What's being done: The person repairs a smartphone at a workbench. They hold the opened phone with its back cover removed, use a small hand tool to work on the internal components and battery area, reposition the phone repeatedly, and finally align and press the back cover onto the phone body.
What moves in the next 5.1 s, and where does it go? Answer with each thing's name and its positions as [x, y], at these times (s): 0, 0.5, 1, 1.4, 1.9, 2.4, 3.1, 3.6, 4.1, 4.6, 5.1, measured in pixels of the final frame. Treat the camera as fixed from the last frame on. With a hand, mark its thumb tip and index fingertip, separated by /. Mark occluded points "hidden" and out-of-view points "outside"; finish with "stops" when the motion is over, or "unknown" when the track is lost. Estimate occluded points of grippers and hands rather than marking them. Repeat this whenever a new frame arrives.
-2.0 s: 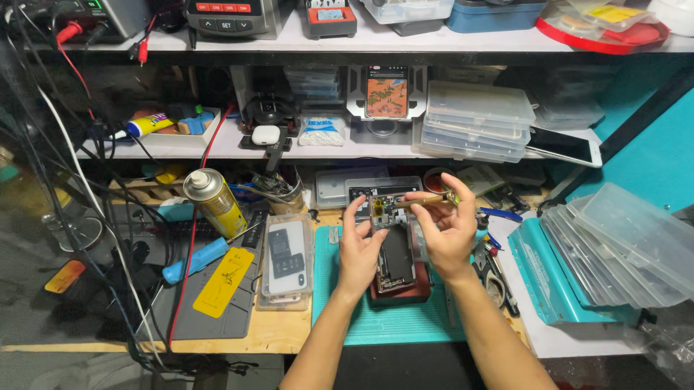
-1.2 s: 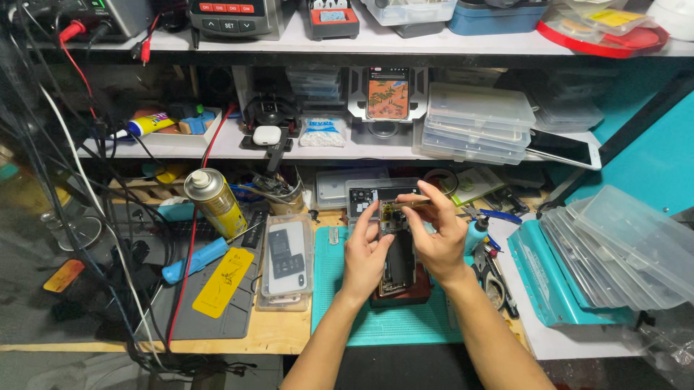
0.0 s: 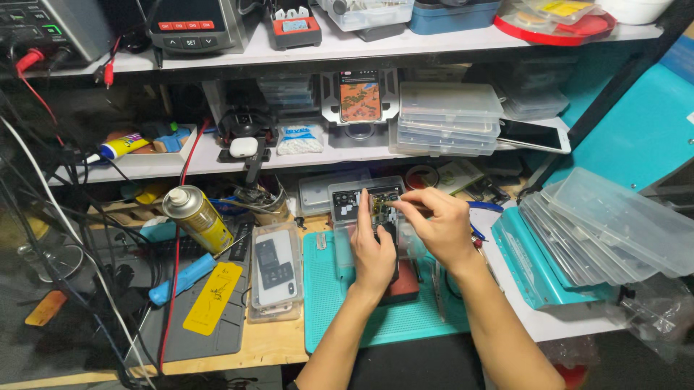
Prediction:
opened smartphone with exposed internals: [385, 238] [392, 224] [387, 223] [387, 226] [387, 234] [383, 233] [386, 228] [392, 231] [391, 230] [390, 225] [318, 234]
gold precision screwdriver: [412, 205] [421, 203] [411, 205] [413, 206] [415, 212] [414, 211] [419, 210] [428, 211] [428, 209] [433, 200] [429, 200]
left hand: [379, 228]/[363, 190] [387, 229]/[374, 188] [381, 229]/[365, 189] [383, 230]/[366, 190] [382, 236]/[368, 192] [380, 240]/[364, 196] [385, 240]/[370, 192] [394, 239]/[382, 191] [391, 240]/[378, 193] [395, 237]/[380, 191] [312, 228]/[281, 201]
right hand: [399, 202]/[403, 196] [412, 204]/[410, 196] [404, 209]/[402, 199] [405, 209]/[401, 201] [410, 214]/[407, 203] [407, 214]/[404, 204] [414, 215]/[410, 206] [427, 209]/[426, 203] [422, 210]/[427, 199] [422, 198]/[426, 186] [419, 206]/[418, 199]

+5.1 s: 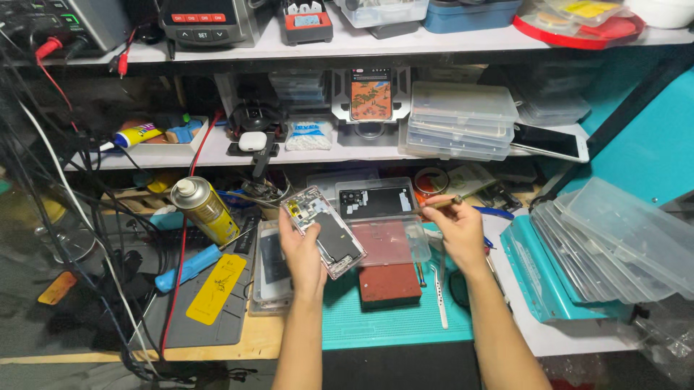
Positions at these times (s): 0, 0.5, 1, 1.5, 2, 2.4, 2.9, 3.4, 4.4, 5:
opened smartphone with exposed internals: [324, 232] [324, 235] [331, 240] [374, 244] [384, 247] stops
gold precision screwdriver: [439, 204] [407, 216] [402, 217] [429, 208] [427, 209] [425, 210] [423, 211] [421, 212] [419, 215] [418, 218]
left hand: [319, 225]/[289, 197] [316, 227]/[292, 199] [326, 231]/[304, 204] [375, 232]/[368, 213] [386, 224]/[381, 208] [383, 219]/[381, 209] stops
right hand: [428, 210]/[428, 202] [399, 221]/[399, 219] [394, 221]/[395, 219] [426, 207]/[424, 202] [417, 211]/[421, 203] [411, 213]/[418, 203] unknown

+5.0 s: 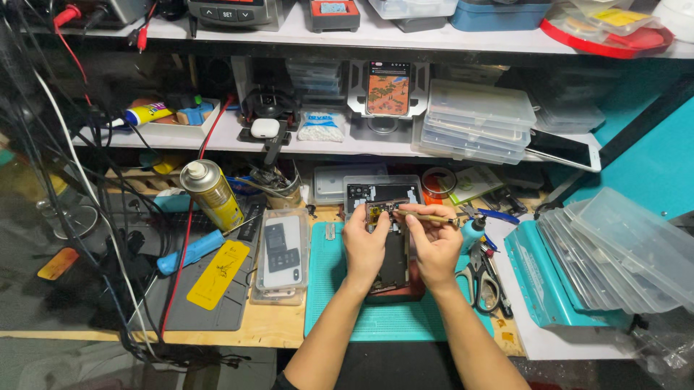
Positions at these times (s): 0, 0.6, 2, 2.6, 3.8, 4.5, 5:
opened smartphone with exposed internals: [390, 247] [393, 247] [403, 234] [400, 232] [376, 227] [376, 232] [373, 242]
gold precision screwdriver: [425, 218] [422, 223] [443, 215] [435, 213] [413, 209] [412, 210] [407, 213]
left hand: [386, 213]/[384, 209] [393, 215]/[387, 207] [408, 233]/[404, 194] [403, 231]/[399, 192] [376, 224]/[370, 189] stops
right hand: [410, 219]/[420, 210] [404, 220]/[412, 211] [438, 214]/[441, 204] [430, 221]/[434, 203] [406, 212]/[410, 199] [406, 210]/[410, 203] [397, 216]/[403, 203]

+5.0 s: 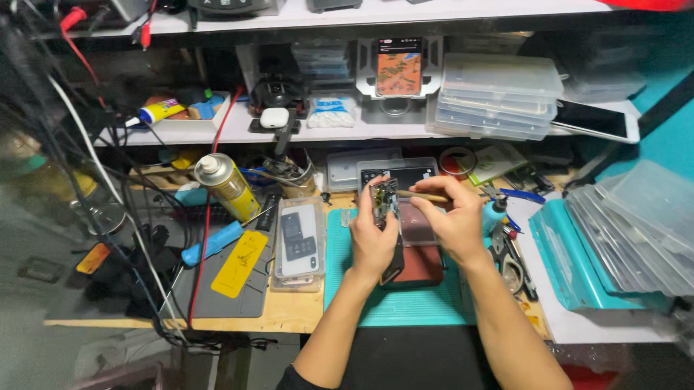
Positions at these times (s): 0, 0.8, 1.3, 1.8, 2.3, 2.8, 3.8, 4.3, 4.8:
opened smartphone with exposed internals: [389, 227] [368, 234] [369, 236] [371, 234] [370, 236] [373, 233] [389, 226] stops
gold precision screwdriver: [423, 196] [453, 223] [413, 215] [441, 205] [425, 212] [430, 206] [433, 210] [436, 212] [439, 212]
left hand: [389, 211]/[380, 175] [366, 214]/[351, 190] [363, 215]/[349, 191] [366, 214]/[352, 191] [362, 217]/[350, 195] [368, 214]/[343, 182] [401, 207]/[397, 202] [402, 209]/[398, 204] [402, 208]/[395, 190]
right hand: [413, 200]/[419, 187] [442, 226]/[450, 219] [413, 226]/[402, 214] [440, 216]/[432, 211] [419, 217]/[414, 209] [421, 209]/[419, 201] [425, 212]/[423, 207] [426, 214]/[422, 208] [429, 213]/[428, 207]

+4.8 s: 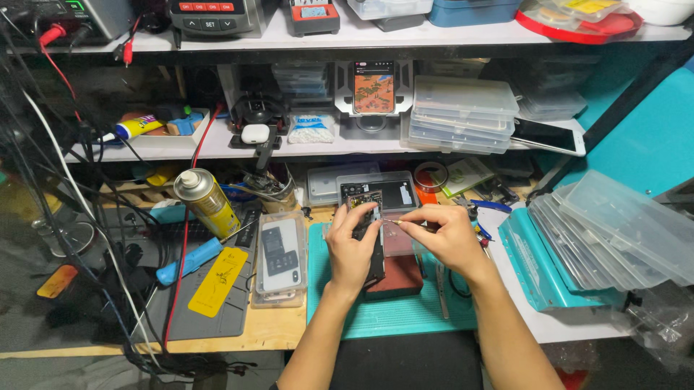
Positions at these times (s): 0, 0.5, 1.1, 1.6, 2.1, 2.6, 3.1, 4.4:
opened smartphone with exposed internals: [369, 241] [363, 238] [364, 239] [371, 238] [379, 223] [378, 230] [376, 226] [334, 246]
gold precision screwdriver: [414, 224] [414, 221] [412, 224] [413, 224] [423, 223] [421, 221] [413, 218] [417, 208]
left hand: [379, 222]/[373, 204] [367, 222]/[339, 186] [369, 224]/[343, 189] [384, 221]/[365, 205] [392, 213]/[379, 197] [389, 214]/[380, 206] [386, 212]/[380, 202] [332, 218]/[325, 208]
right hand: [405, 226]/[404, 220] [406, 222]/[403, 213] [403, 226]/[398, 217] [404, 228]/[404, 216] [411, 224]/[414, 216] [413, 216]/[411, 214] [404, 221]/[406, 210] [430, 211]/[419, 203]

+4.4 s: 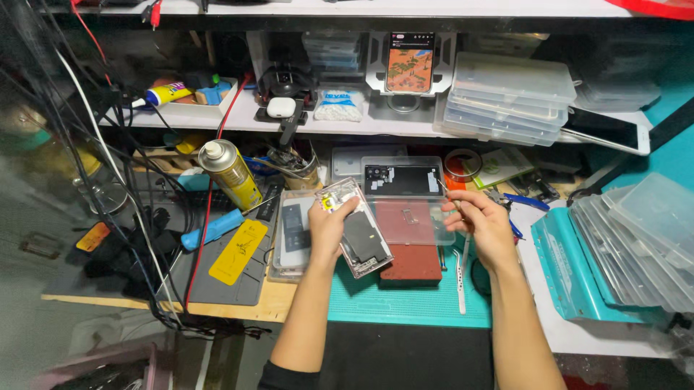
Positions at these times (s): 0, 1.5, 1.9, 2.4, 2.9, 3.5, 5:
opened smartphone with exposed internals: [356, 227] [378, 230] [380, 226] [380, 228] [380, 227] [387, 227] [389, 222]
gold precision screwdriver: [447, 195] [446, 208] [466, 198] [443, 188] [458, 191] [453, 193] [450, 195]
left hand: [356, 199]/[350, 188] [386, 201]/[371, 184] [386, 205]/[355, 168] [383, 205]/[353, 167] [383, 207]/[353, 169] [389, 205]/[373, 169] [409, 208]/[402, 202]
right hand: [460, 200]/[449, 190] [433, 212]/[431, 213] [455, 200]/[449, 193] [434, 190]/[431, 196] [449, 191]/[449, 192] [440, 196]/[442, 193] [443, 198]/[438, 191]

